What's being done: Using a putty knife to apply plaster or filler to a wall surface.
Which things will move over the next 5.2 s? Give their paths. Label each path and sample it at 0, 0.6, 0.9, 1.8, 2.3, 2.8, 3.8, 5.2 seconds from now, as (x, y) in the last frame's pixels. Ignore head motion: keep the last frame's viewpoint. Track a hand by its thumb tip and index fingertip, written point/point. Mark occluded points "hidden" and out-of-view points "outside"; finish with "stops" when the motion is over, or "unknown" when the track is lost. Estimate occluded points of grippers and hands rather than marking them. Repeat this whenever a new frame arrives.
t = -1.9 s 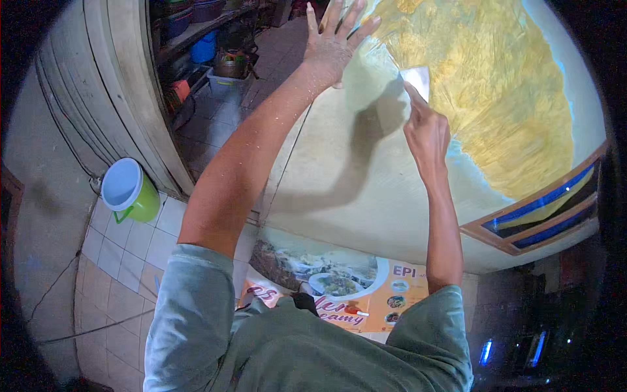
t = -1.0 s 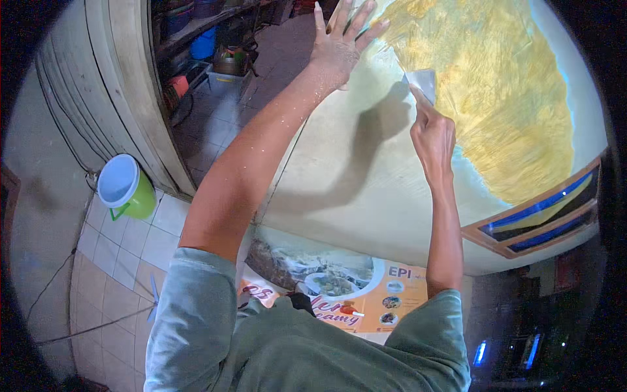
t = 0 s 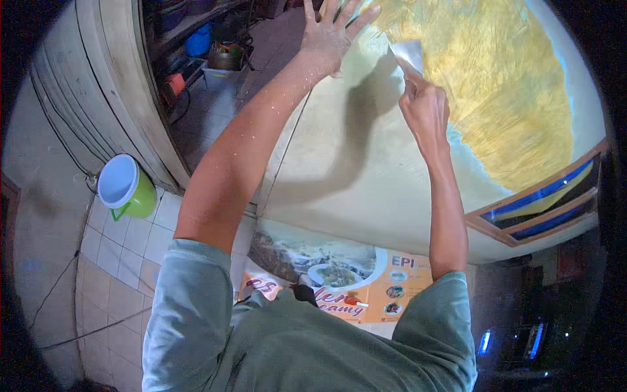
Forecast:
metal putty knife: (409, 59) (412, 64) (412, 69) (384, 23) (386, 29) (400, 50) (413, 51) (408, 64)
left hand: (337, 79)/(374, 10) (332, 76)/(370, 6) (328, 76)/(365, 6) (331, 52)/outside (311, 56)/outside (321, 69)/(365, 5) (330, 70)/(371, 9) (334, 76)/(375, 16)
right hand: (413, 91)/(402, 63) (409, 91)/(399, 62) (410, 95)/(400, 64) (397, 63)/(380, 33) (390, 66)/(370, 32) (402, 77)/(390, 50) (413, 78)/(403, 51) (411, 94)/(399, 67)

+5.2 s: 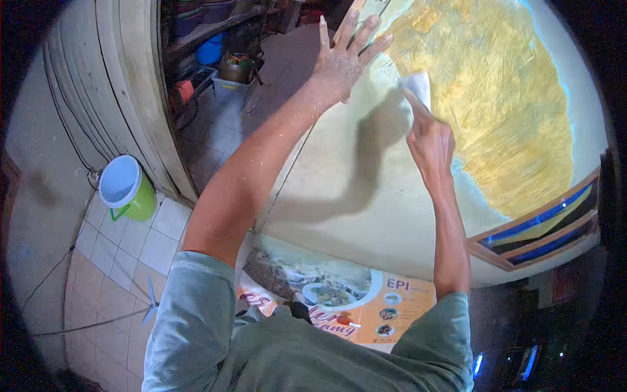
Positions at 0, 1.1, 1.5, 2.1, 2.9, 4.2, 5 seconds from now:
metal putty knife: (418, 89) (414, 74) (406, 64) (409, 80) stops
left hand: (346, 96)/(390, 39) (340, 91)/(379, 23) (340, 84)/(384, 26) (335, 86)/(378, 29) (337, 90)/(372, 28) (343, 74)/(380, 27) (339, 93)/(376, 25)
right hand: (419, 119)/(409, 92) (414, 108)/(404, 79) (407, 101)/(396, 72) (404, 113)/(397, 79) (407, 105)/(397, 76) (408, 108)/(400, 81) (409, 103)/(399, 75)

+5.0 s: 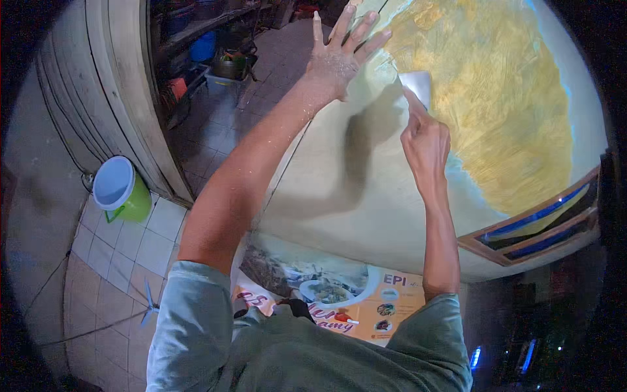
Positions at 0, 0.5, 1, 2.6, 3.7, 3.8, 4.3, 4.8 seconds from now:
metal putty knife: (417, 89) (410, 63) (413, 71) (422, 93) (428, 99) (437, 119) (429, 97) (429, 94)
left hand: (343, 103)/(383, 32) (342, 97)/(384, 30) (341, 98)/(380, 31) (330, 69)/(379, 28) (343, 99)/(378, 31) (348, 107)/(385, 37) (359, 112)/(393, 39) (358, 112)/(394, 43)
right hand: (416, 116)/(407, 86) (412, 104)/(401, 72) (415, 107)/(403, 75) (419, 119)/(408, 86) (430, 134)/(421, 108) (433, 146)/(426, 120) (432, 134)/(422, 108) (431, 131)/(421, 101)

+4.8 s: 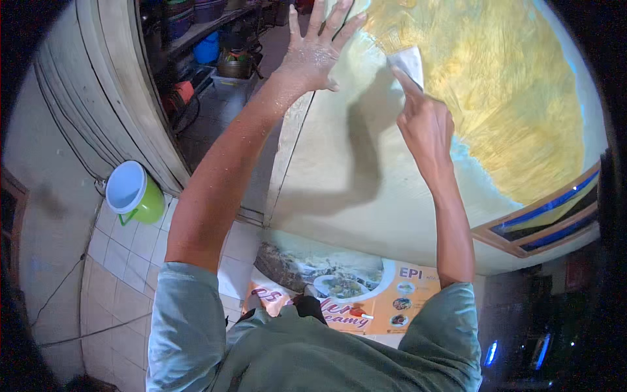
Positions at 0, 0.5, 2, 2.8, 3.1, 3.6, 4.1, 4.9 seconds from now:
metal putty knife: (409, 66) (399, 60) (392, 48) (422, 16) outside outside hidden (523, 17)
left hand: (332, 92)/(360, 14) (323, 64)/(347, 5) (324, 73)/(351, 0) (326, 72)/outside (328, 64)/outside (331, 63)/outside (337, 70)/outside (501, 35)/(485, 15)
right hand: (415, 107)/(400, 73) (394, 96)/(382, 62) (396, 82)/(380, 51) (412, 40)/(406, 10) outside outside outside (515, 22)/outside

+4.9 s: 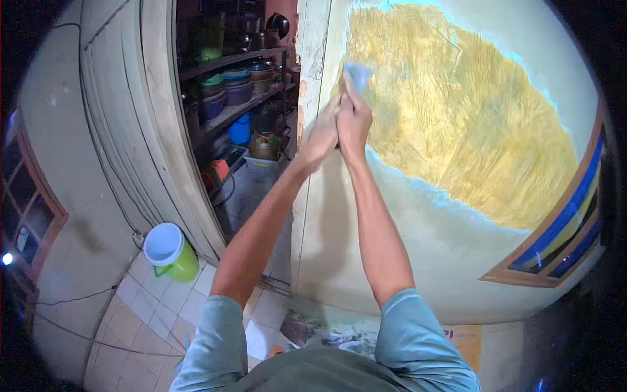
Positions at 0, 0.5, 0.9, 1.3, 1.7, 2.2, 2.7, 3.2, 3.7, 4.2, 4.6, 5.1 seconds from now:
metal putty knife: (357, 79) (384, 70) (405, 140) (402, 176) (423, 180) (434, 173) (429, 152) (426, 164) (428, 160) (429, 167) (421, 171) (426, 174)
left hand: (337, 108)/(339, 97) (386, 100)/(371, 75) (403, 163)/(403, 139) (400, 197)/(397, 177) (421, 197)/(421, 179) (436, 189)/(431, 173) (437, 171)/(423, 159) (432, 182)/(420, 170) (435, 175)/(421, 166) (435, 183)/(420, 171) (429, 187)/(415, 172) (431, 193)/(418, 179)
right hand: (342, 94)/(342, 73) (433, 146)/(448, 125) (421, 188)/(429, 162) (424, 200)/(436, 179) (437, 200)/(451, 180) (446, 198)/(457, 178) (447, 200)/(456, 181) (455, 197)/(469, 183) unknown

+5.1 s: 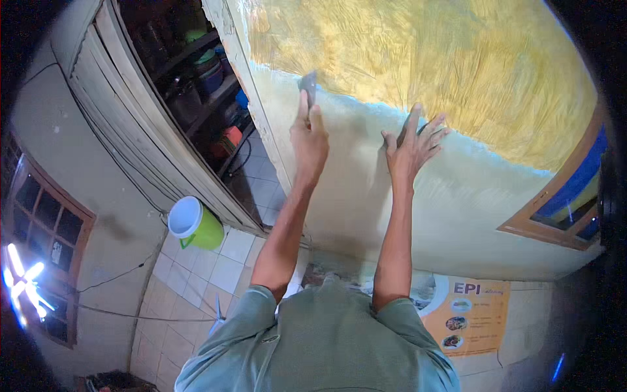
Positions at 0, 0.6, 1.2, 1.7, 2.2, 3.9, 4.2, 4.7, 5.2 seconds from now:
metal putty knife: (309, 87) (299, 90) (276, 84) (268, 78) (251, 72) (255, 95) (233, 80) (252, 84) (251, 97)
left hand: (317, 109)/(306, 97) (308, 111)/(296, 99) (288, 102)/(276, 91) (282, 98)/(268, 86) (264, 90)/(252, 80) (259, 110)/(245, 97) (246, 99)/(236, 88) (268, 107)/(255, 92) (265, 119)/(252, 100)
right hand: (387, 134)/(417, 105) (378, 134)/(408, 105) (377, 132)/(405, 104) (375, 133)/(401, 104) (371, 131)/(397, 102) (351, 129)/(377, 103) (352, 130)/(374, 104) unknown

